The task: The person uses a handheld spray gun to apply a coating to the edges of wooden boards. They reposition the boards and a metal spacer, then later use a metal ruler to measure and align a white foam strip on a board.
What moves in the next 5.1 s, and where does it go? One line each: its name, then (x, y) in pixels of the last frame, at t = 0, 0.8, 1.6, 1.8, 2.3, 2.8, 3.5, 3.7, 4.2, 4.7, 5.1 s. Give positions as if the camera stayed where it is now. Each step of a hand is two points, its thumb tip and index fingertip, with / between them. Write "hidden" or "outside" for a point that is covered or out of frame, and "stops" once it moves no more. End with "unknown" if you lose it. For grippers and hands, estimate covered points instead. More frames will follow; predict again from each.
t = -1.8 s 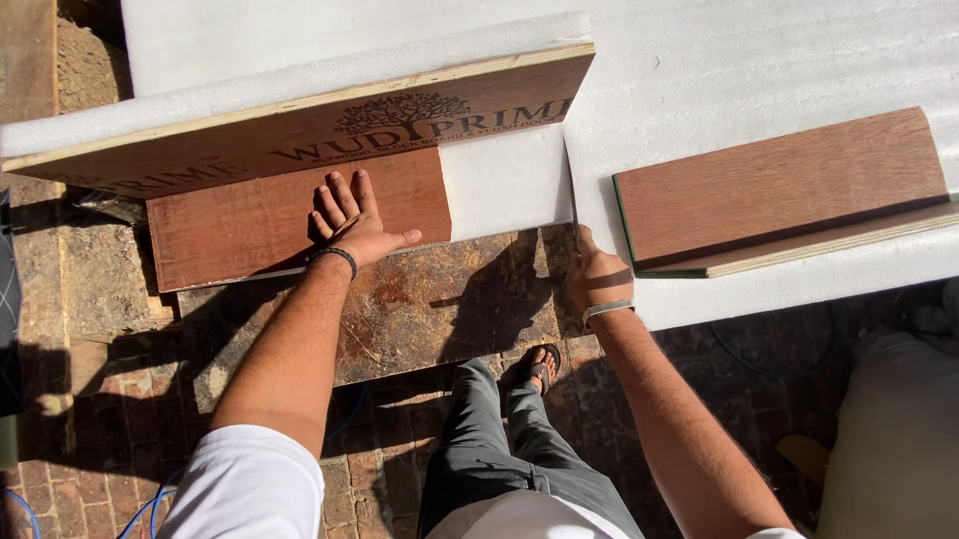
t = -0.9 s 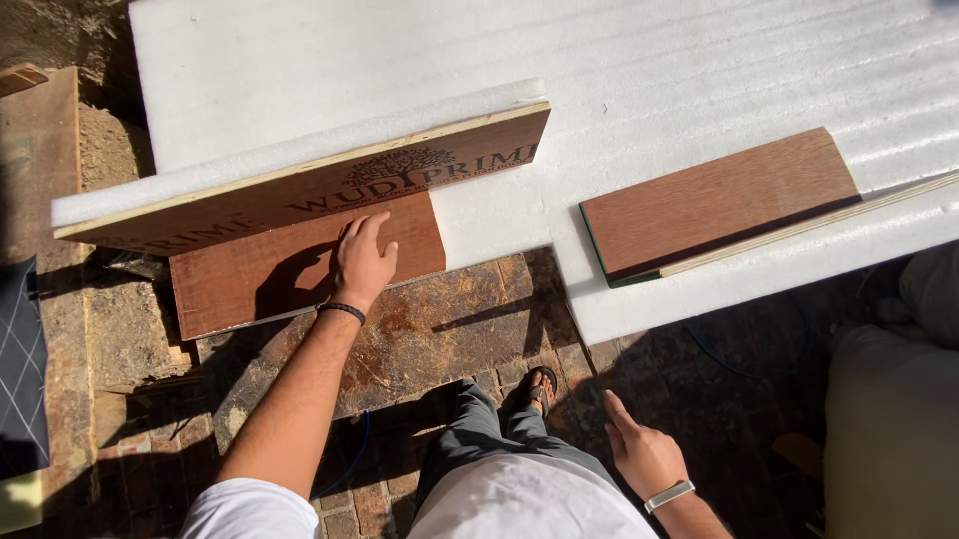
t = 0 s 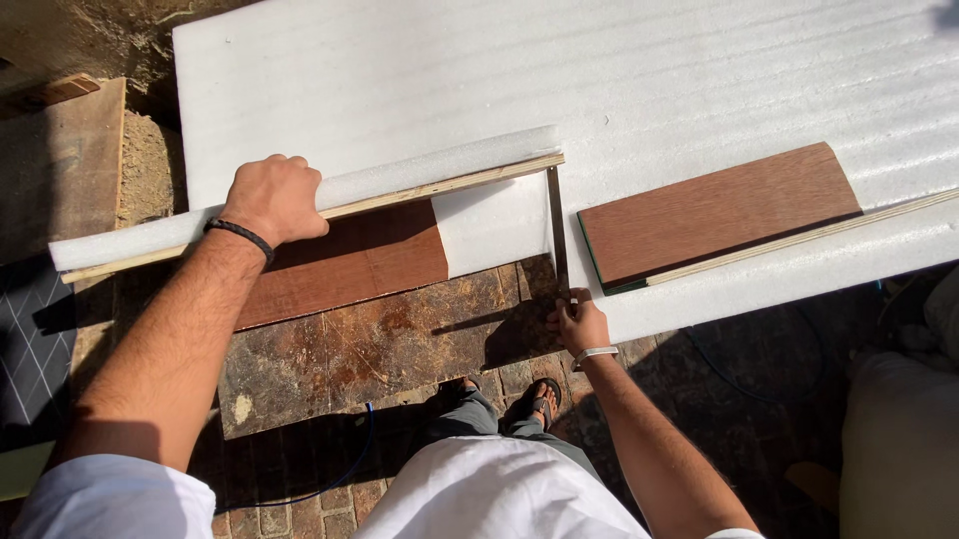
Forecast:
L-shaped plywood piece with white foam padding: (333, 217) (334, 207) (339, 213) (339, 202) (327, 250) (335, 237) (340, 233) (338, 233) (336, 231) stops
long flat metal blade: (557, 232) (551, 221) (552, 248) (576, 334) (574, 334) (608, 313) (580, 265) (570, 258) (567, 258) (577, 223) (583, 156)
left hand: (312, 225)/(299, 203) (323, 217)/(315, 175) (331, 212)/(320, 173) (317, 202)/(316, 166) (312, 302)/(326, 264) (317, 284)/(332, 245) (319, 282)/(330, 242) (315, 271)/(327, 232) (314, 247)/(328, 212) (311, 241)/(327, 208) (318, 249)/(331, 212)
right hand: (558, 300)/(564, 295) (563, 276)/(570, 260) (564, 293)/(569, 284) (594, 393)/(596, 368) (581, 385)/(587, 373) (619, 392)/(623, 374) (584, 290)/(585, 253) (585, 291)/(585, 263) (584, 303)/(584, 269) (588, 232)/(592, 231) (601, 153)/(594, 148)

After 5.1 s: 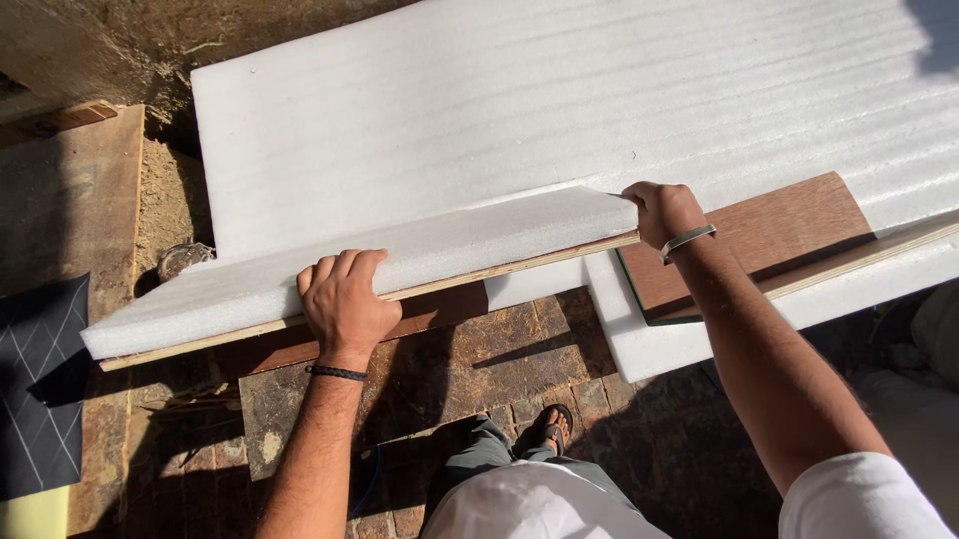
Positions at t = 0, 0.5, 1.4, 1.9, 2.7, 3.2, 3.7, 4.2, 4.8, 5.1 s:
L-shaped plywood piece with white foam padding: (382, 269) (370, 266) (397, 298) (395, 362) (443, 401) (438, 432) (414, 384) (387, 372) (380, 338) (371, 331)
long flat metal blade: (619, 196) (660, 103) (753, 316) (602, 215) (612, 263) (605, 302) (613, 249) (581, 177) (595, 182) (525, 202)
left hand: (364, 295)/(377, 258) (354, 268)/(367, 239) (354, 329)/(372, 299) (373, 419)/(385, 388) (440, 471)/(428, 438) (437, 499)/(421, 467) (417, 451)/(384, 409) (312, 387)/(330, 344) (341, 334)/(354, 308) (334, 314)/(350, 287)
right hand: (638, 195)/(628, 189) (715, 166)/(714, 151) (752, 434)/(756, 414) (656, 319)/(649, 309) (643, 333)/(639, 326) (639, 362)/(629, 356) (649, 304)/(638, 299) (650, 261)/(630, 253) (621, 276)/(614, 264) (571, 309)/(569, 297)

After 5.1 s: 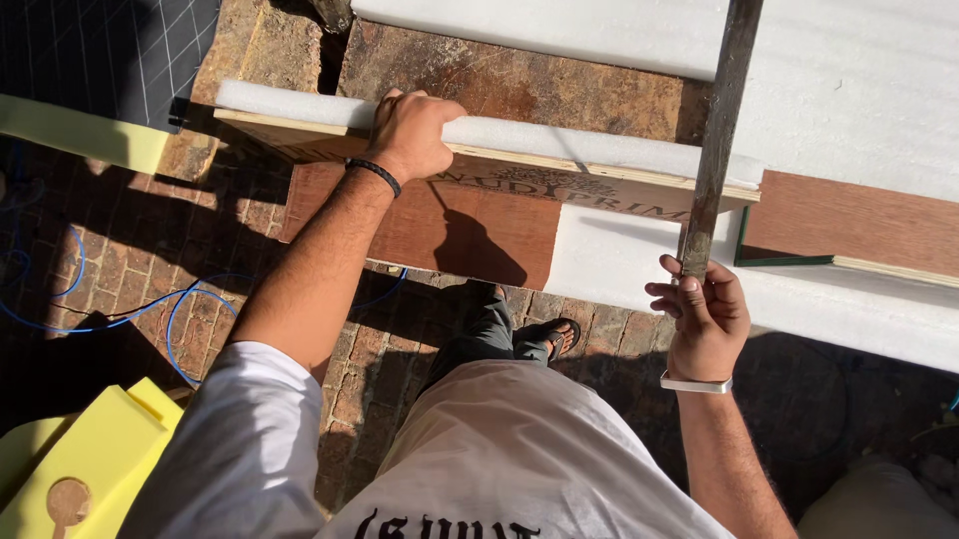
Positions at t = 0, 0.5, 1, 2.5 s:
L-shaped plywood piece with white foam padding: (479, 187) (475, 176) (475, 176) (525, 248)
long flat metal blade: (722, 127) (554, 255) (487, 226) (673, 371)
left hand: (433, 146)/(461, 125) (417, 198)/(392, 152) (383, 276)/(389, 269) (507, 238)/(522, 194)
right hand: (690, 276)/(696, 262) (641, 314)/(641, 303) (545, 306)/(547, 291) (640, 473)/(668, 453)

